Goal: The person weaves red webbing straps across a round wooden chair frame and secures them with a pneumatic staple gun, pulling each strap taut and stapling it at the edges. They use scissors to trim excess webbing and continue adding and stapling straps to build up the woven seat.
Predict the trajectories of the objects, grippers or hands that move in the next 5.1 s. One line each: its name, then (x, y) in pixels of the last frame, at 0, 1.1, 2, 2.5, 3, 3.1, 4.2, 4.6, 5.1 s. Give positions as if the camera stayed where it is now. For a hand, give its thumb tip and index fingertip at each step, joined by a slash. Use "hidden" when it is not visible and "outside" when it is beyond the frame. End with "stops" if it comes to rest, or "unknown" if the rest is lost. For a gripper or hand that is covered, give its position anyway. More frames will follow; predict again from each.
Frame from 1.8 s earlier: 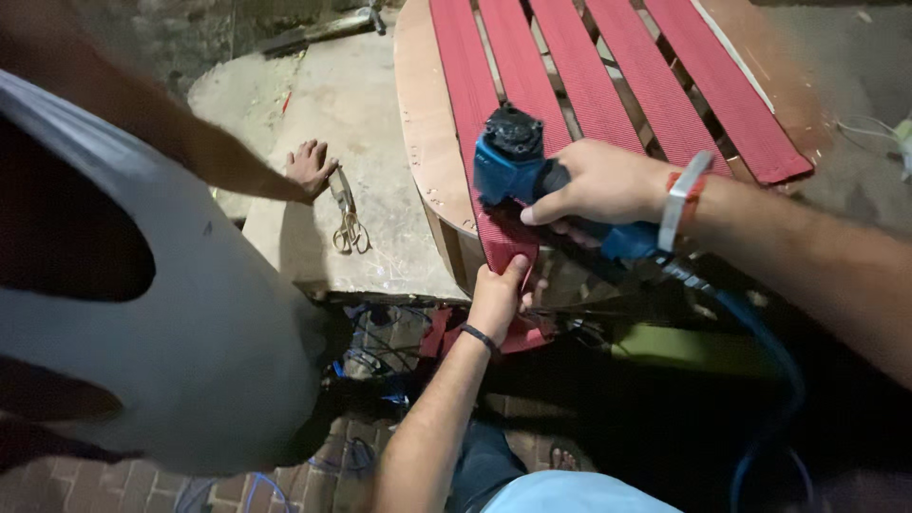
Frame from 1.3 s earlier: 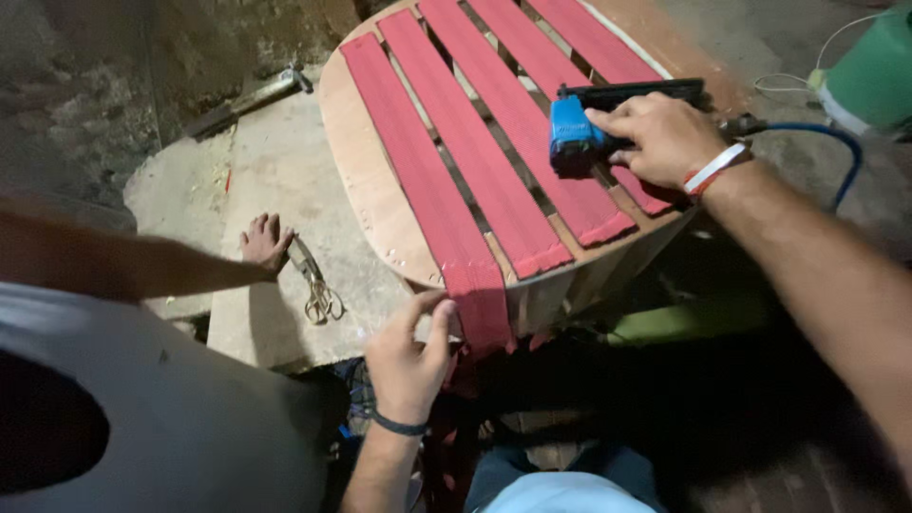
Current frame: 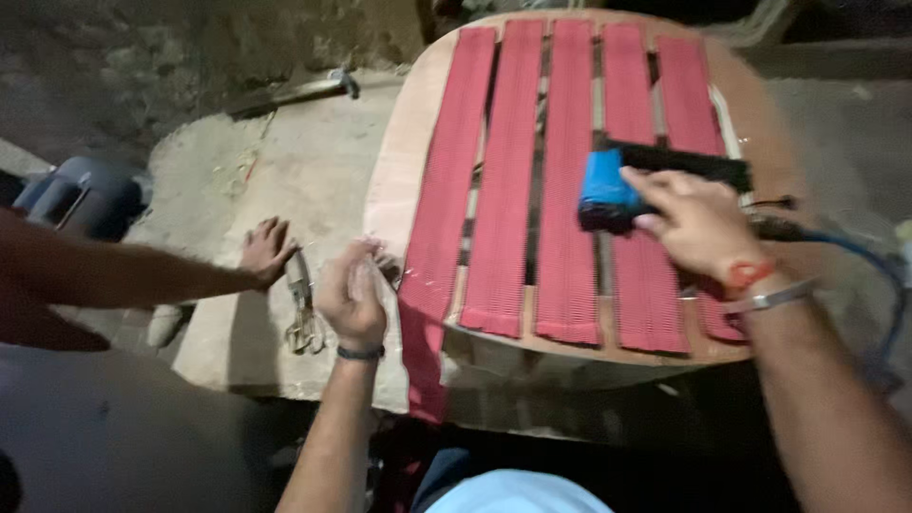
blue pneumatic staple gun: (648, 190) (644, 209) stops
brass-handled scissors: (301, 304) (382, 304) (567, 394) (496, 376) (457, 370) (460, 372) (388, 375) (377, 334) (341, 366)
long red webbing strap: (423, 370) (423, 370) (399, 363) (400, 366) (397, 367) (397, 368) (312, 258) (334, 235) (348, 368)
left hand: (365, 265)/(371, 247) (417, 306)/(408, 289) (383, 317)/(397, 317) (389, 328)/(401, 327) (388, 332)/(397, 332) (387, 330)/(397, 333) (202, 105)/(237, 128) (274, 142)/(274, 158) (376, 288)/(375, 273)
right hand: (638, 225)/(630, 174) (450, 413)/(441, 389) (626, 380)/(629, 445) (535, 375)/(556, 416) (489, 377)/(511, 415) (490, 382)/(515, 418) (396, 409)/(418, 420) (372, 357)/(383, 368) (485, 453)/(477, 434)

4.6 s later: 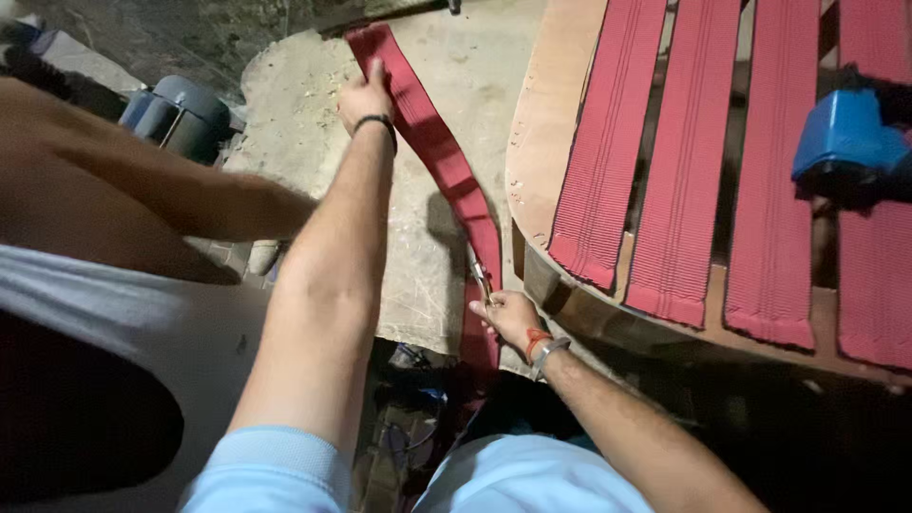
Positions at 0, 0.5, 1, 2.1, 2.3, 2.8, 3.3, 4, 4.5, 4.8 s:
blue pneumatic staple gun: (862, 145) (862, 145) (909, 149) (689, 264) (661, 244) outside outside (811, 328) outside outside
brass-handled scissors: (482, 278) (542, 336) stops
long red webbing strap: (445, 164) (515, 275) stops
left hand: (380, 49)/(376, 70) (515, 230)/(513, 212) (588, 241)/(576, 223) (556, 199)/(572, 170) (468, 184)/(468, 164) (652, 342)/(662, 299) (673, 276)/(652, 251) (582, 204)/(609, 164) (607, 219)/(613, 184) (763, 359)/(752, 300)
right hand: (470, 301)/(481, 313) (644, 431)/(629, 407) (876, 213)/outside (650, 297)/(687, 307) (631, 286)/(665, 294) (826, 351)/(880, 379) (842, 421)/(875, 432) (743, 362)/(807, 393) (828, 373)/(866, 391) outside

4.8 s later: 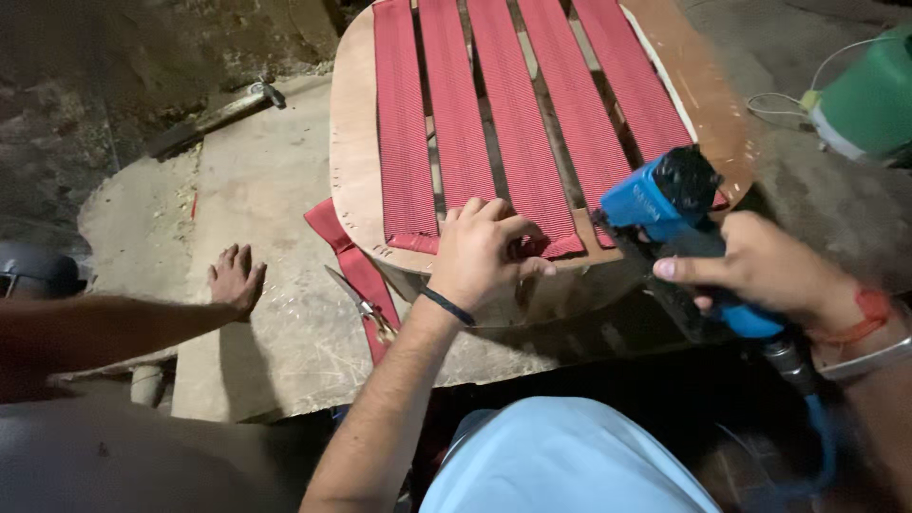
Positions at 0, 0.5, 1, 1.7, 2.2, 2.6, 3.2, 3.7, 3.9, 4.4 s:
blue pneumatic staple gun: (684, 239) (675, 237) (635, 228) (710, 232) (739, 273) (733, 239) (695, 218) (679, 240) (704, 273) (796, 297)
left hand: (548, 273)/(528, 237) (539, 232)/(512, 224) (522, 226)/(509, 219) (475, 208)/(466, 188) (617, 239)/(602, 223) (608, 220)/(583, 207) (528, 198)/(537, 177) (523, 193)/(514, 160) (416, 181)/(449, 157) (676, 231)/(661, 198)
right hand: (655, 271)/(688, 288) (647, 272)/(670, 272) (611, 270)/(659, 279) (679, 265)/(671, 235) (705, 289)/(694, 259) (700, 269)/(699, 263) (669, 256)/(670, 258) (654, 278)/(678, 280) (676, 297)/(680, 295) (765, 314)/(770, 319)

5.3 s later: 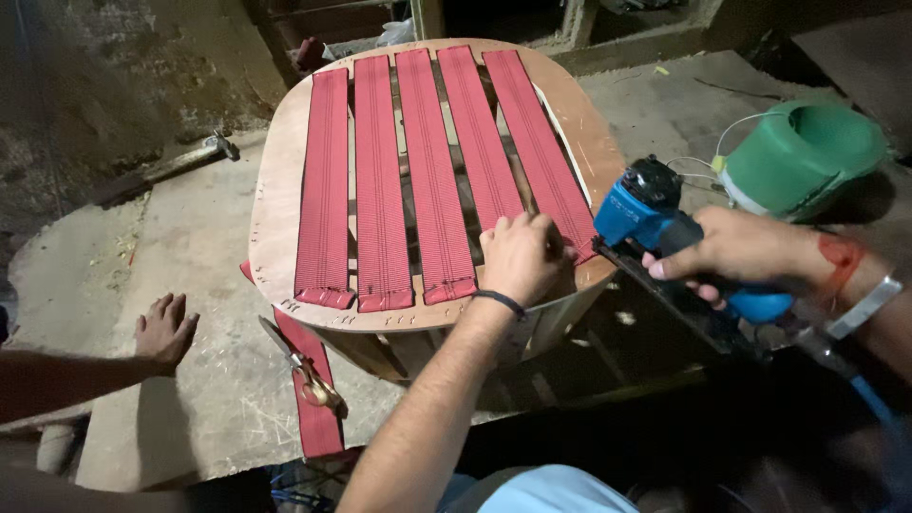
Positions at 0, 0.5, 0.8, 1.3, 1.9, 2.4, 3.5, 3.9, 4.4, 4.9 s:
blue pneumatic staple gun: (670, 245) (645, 256) (644, 259) (646, 305) (714, 284) (712, 249) (491, 157) (463, 157) (455, 163) (487, 182)
round wooden chair frame with red straps: (435, 178) (435, 178) (435, 178) (435, 178) (432, 178) (427, 180) (443, 173) (438, 148) (433, 155) (443, 171)
left hand: (570, 254)/(556, 243) (493, 280)/(505, 261) (492, 276)/(499, 259) (411, 229)/(435, 206) (641, 271)/(587, 215) (612, 266)/(586, 206) (465, 359)/(487, 309) (348, 330)/(382, 266) (440, 285)/(410, 248) (439, 284)/(405, 240)
right hand: (646, 273)/(648, 275) (625, 288)/(630, 290) (627, 294)/(629, 294) (613, 324)/(609, 296) (674, 300)/(678, 270) (681, 275)/(676, 249) (501, 185)/(475, 151) (467, 184)/(466, 161) (460, 193)/(466, 167) (481, 215)/(493, 185)

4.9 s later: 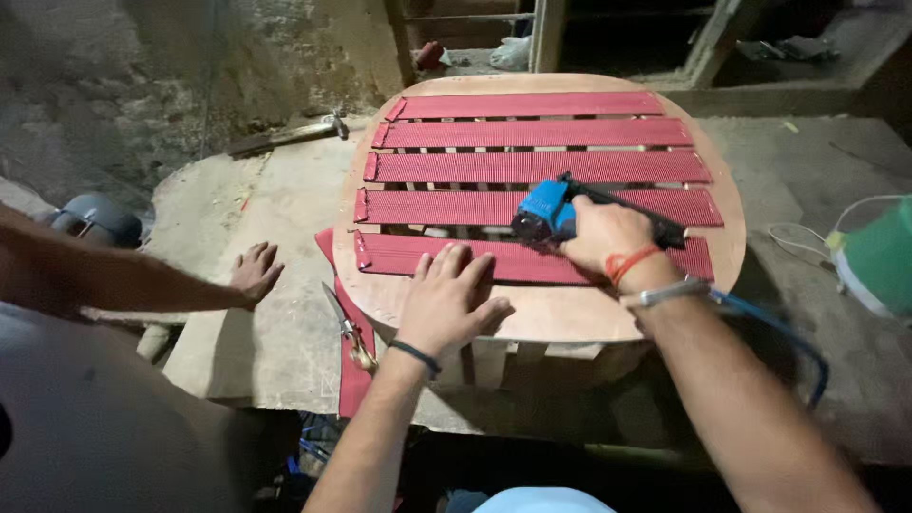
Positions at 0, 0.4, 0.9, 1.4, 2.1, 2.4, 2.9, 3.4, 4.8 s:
blue pneumatic staple gun: (577, 214) (594, 250) (584, 256) (720, 242) (769, 228) (648, 167) (647, 177) stops
brass-handled scissors: (349, 331) (349, 331) hidden hidden hidden hidden (349, 322) (318, 291) (359, 262)
round wooden chair frame with red straps: (534, 192) (534, 208) (538, 221) stops
long red webbing strap: (353, 349) (353, 349) (353, 349) (353, 349) (353, 349) (353, 349) (353, 349) (353, 349) (410, 345)
left hand: (506, 302)/(483, 252) (478, 312)/(456, 282) (473, 304)/(458, 290) (493, 315)/(481, 313) (482, 318)/(481, 322) (500, 341)/(500, 334) (372, 334)/(352, 334) (329, 307)/(321, 302) (396, 311)/(396, 313)
right hand: (563, 244)/(582, 217) (591, 289)/(587, 223) (586, 300)/(578, 240) (739, 291)/(767, 229) (779, 275)/(797, 228) (638, 200)/(633, 159) (534, 317)/(544, 266) (470, 326)/(482, 283) (491, 358)/(480, 318)

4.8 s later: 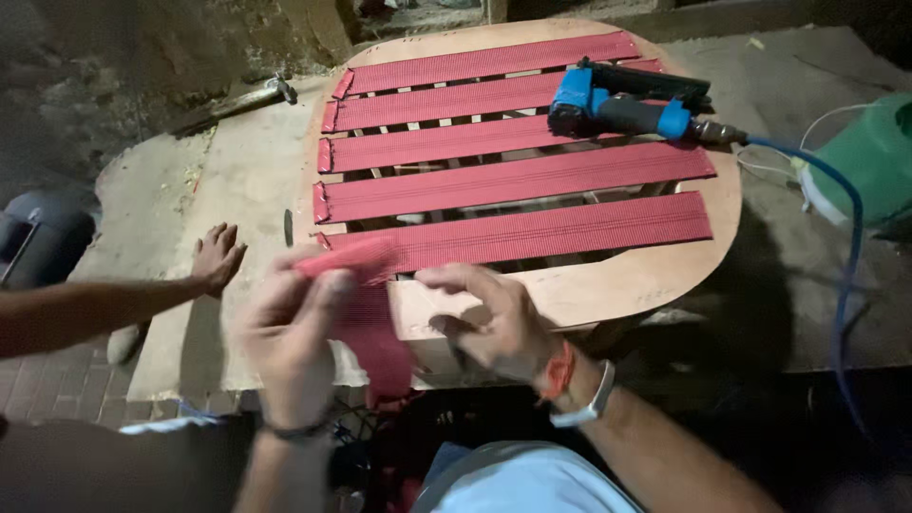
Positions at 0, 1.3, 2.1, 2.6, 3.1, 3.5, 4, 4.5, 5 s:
long red webbing strap: (363, 313) (631, 282) (644, 307) (626, 305) (640, 272) (585, 143) (531, 156) (629, 314) (531, 132)
left hand: (338, 280)/(339, 282) (581, 246)/(569, 236) (582, 256)/(568, 245) (616, 201)/(582, 198) (600, 161)/(589, 164) (544, 85)/(533, 102) (503, 116)/(495, 123) (511, 150)/(512, 145) (519, 101)/(516, 101)
right hand: (452, 318)/(436, 278) (650, 274)/(632, 262) (647, 259)/(662, 230) (637, 263)/(668, 229) (661, 255)/(696, 215) (550, 220)/(575, 149) (521, 215)/(538, 166) (500, 188)/(543, 184) (530, 156)/(547, 164)

